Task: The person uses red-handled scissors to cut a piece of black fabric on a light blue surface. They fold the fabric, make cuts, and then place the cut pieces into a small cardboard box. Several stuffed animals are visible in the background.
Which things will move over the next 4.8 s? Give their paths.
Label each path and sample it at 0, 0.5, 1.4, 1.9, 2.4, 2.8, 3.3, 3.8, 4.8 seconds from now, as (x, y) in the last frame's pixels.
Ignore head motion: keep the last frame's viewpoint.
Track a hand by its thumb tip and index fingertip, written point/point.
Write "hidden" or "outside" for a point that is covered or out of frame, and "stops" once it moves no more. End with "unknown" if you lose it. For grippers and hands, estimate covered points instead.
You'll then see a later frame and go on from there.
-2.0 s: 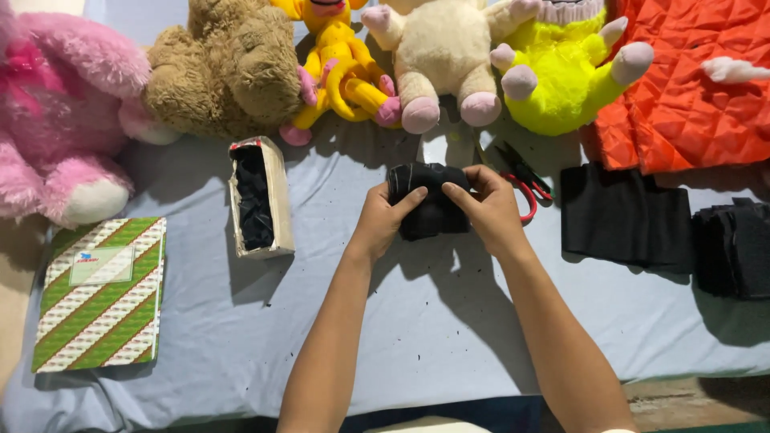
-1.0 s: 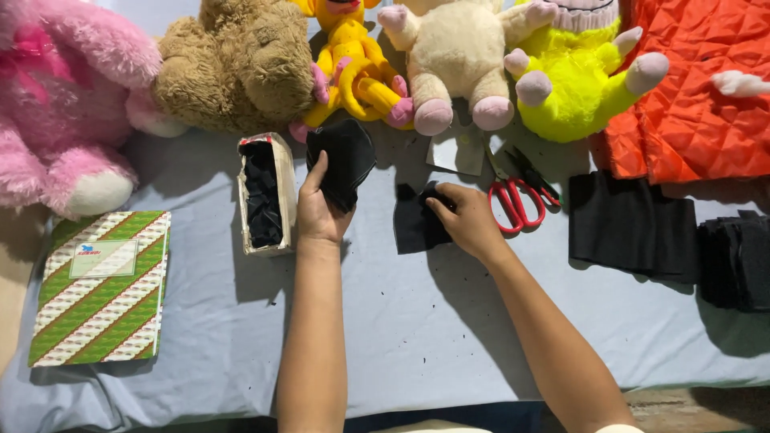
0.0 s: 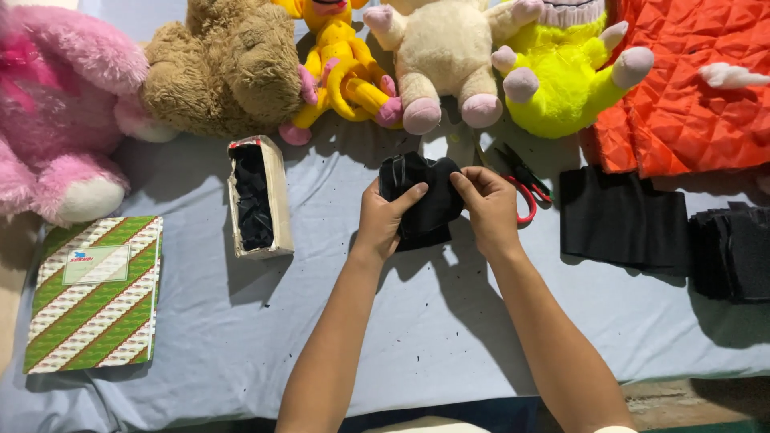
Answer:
bunch of black fabric cutouts: (420, 192) (419, 190) (343, 161) (346, 161) (349, 161) (350, 164) (353, 166) (362, 170) (419, 195)
left hand: (430, 183)/(416, 175) (406, 165)/(408, 172) (312, 144)/(318, 146) (314, 147)/(322, 148) (318, 149)/(324, 150) (323, 147)/(328, 146) (326, 149)/(330, 149) (337, 150)/(343, 146) (409, 169)/(411, 171)
right hand: (453, 174)/(454, 176) (455, 172)/(449, 164) (422, 200)/(419, 195) (431, 201)/(431, 194) (424, 192)/(431, 191) (426, 193)/(425, 182) (400, 224)/(394, 207) (406, 209)/(410, 190) (454, 169)/(455, 177)

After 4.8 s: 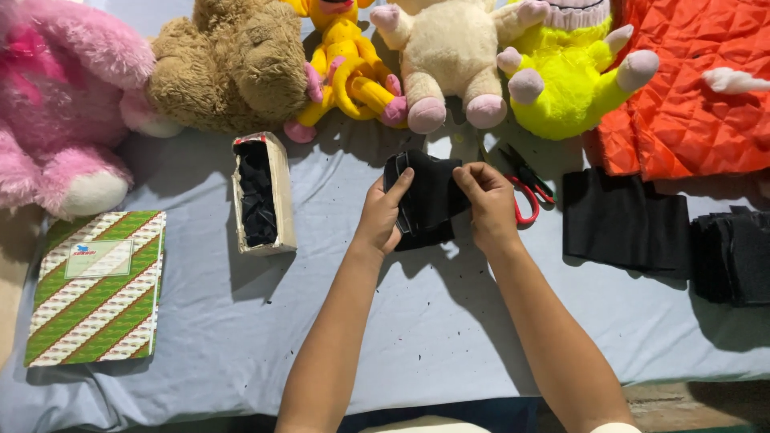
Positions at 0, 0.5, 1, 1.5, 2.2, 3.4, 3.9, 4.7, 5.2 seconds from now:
bunch of black fabric cutouts: (423, 192) (418, 189) (380, 171) (349, 161) (352, 163) (358, 164) stops
left hand: (414, 166)/(416, 169) (408, 161)/(409, 168) (360, 149)/(365, 143) (325, 141)/(331, 134) (329, 142)/(334, 135) (334, 145)/(339, 138) stops
right hand: (458, 168)/(460, 176) (454, 176)/(469, 159) (496, 152)/(493, 148) (429, 197)/(428, 192) (433, 197)/(449, 186) (416, 199)/(414, 191) (412, 200)/(410, 191) (407, 195)/(406, 188) (429, 186)/(430, 174)

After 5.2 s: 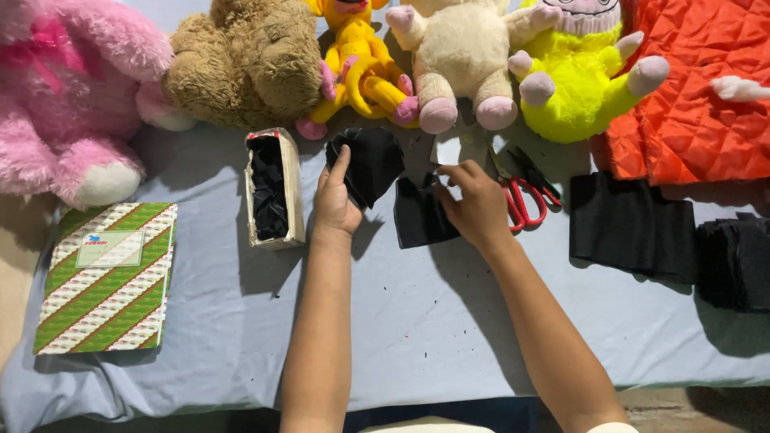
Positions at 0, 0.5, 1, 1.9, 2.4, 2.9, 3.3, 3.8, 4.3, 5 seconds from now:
bunch of black fabric cutouts: (369, 164) (374, 166) (373, 166) (434, 193) (428, 181) (366, 161) stops
left hand: (348, 145)/(353, 140) (355, 145)/(360, 140) (355, 145)/(360, 141) (438, 174)/(431, 172) (416, 156)/(418, 157) (344, 142)/(351, 137) stops
right hand: (437, 187)/(439, 175) (423, 201)/(428, 177) (426, 199)/(427, 178) (455, 173)/(459, 173) (463, 163)/(456, 153) (468, 165)/(465, 170) (421, 193)/(426, 193) (431, 191)/(435, 188) (433, 192)/(440, 188) (443, 198)/(447, 188)

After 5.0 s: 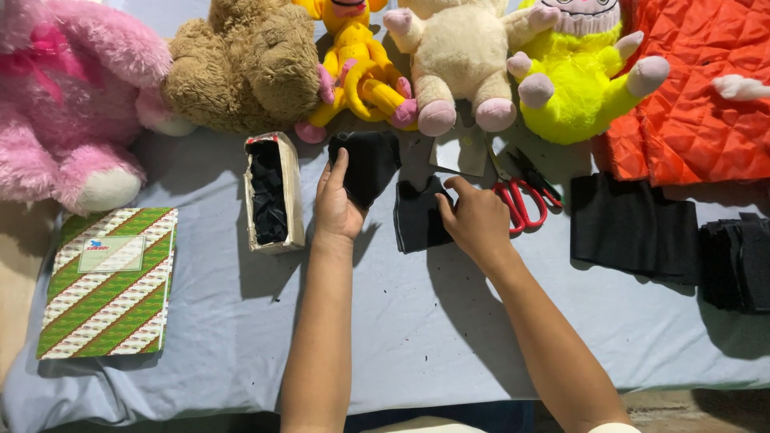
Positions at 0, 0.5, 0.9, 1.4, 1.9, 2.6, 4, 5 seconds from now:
bunch of black fabric cutouts: (367, 165) (369, 166) (368, 166) (396, 173) (428, 192) (314, 157) (340, 160) (342, 182)
left hand: (343, 147)/(349, 142) (346, 147)/(352, 144) (346, 146)/(352, 144) (381, 151)/(385, 148) (427, 168)/(421, 168) (283, 147)/(304, 146) (321, 139)/(329, 137) (389, 160)/(384, 157)
right hand: (443, 199)/(446, 189) (417, 227)/(417, 221) (416, 225)/(415, 221) (457, 167)/(441, 170) (461, 170)/(458, 171) (490, 155)/(484, 155) (433, 195)/(435, 189) (436, 198)/(436, 187)

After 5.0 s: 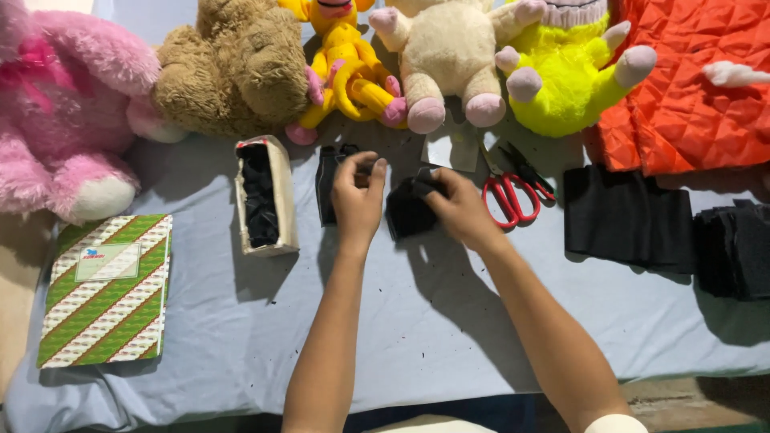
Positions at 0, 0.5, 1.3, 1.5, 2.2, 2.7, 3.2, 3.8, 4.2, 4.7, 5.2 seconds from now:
bunch of black fabric cutouts: (334, 183) (348, 188) (348, 188) (348, 188) (348, 188) (348, 188) (348, 188) (348, 188) (348, 188) (378, 187) (383, 189)
stack of black fabric cutouts: (411, 207) (449, 198) (445, 199) (445, 200) (578, 225) outside (759, 255) (762, 261) stops
left hand: (380, 160)/(374, 157) (411, 168)/(431, 175) (420, 174)/(425, 172) (418, 174)/(425, 172) (434, 179)/(439, 177) (440, 186)/(442, 190) (437, 188)/(438, 192) (438, 190)/(440, 195) (441, 197)/(443, 197) (364, 160)/(359, 150) (377, 175)/(363, 171)
right hand: (429, 196)/(428, 185) (452, 174)/(453, 163) (448, 169)/(451, 165) (447, 169)/(450, 166) (534, 199)/(538, 191) (766, 220)/outside outside (764, 216)/outside (639, 208)/(690, 164) (426, 184)/(437, 174) (422, 190)/(431, 184)

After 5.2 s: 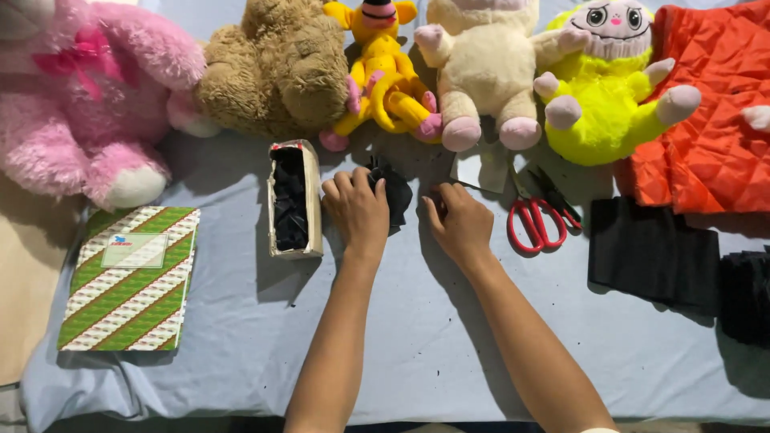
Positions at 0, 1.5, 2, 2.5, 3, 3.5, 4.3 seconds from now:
bunch of black fabric cutouts: (386, 196) (418, 206) (411, 202) (372, 186) (347, 177) (378, 187) (406, 197)
single black fabric piece: hidden hidden hidden (456, 186) (425, 226) (430, 243) (430, 243)
left hand: (381, 183)/(367, 178) (409, 184)/(418, 185) (407, 185)/(407, 178) (355, 169)/(365, 167) (332, 164)/(337, 157) (389, 182)/(379, 165) (404, 187)/(396, 178)
right hand: (425, 199)/(434, 193) (449, 189)/(444, 175) (437, 190)/(440, 186) (488, 167)/(485, 164) (438, 207)/(435, 200) (432, 193)/(431, 187) (441, 184)/(436, 181)

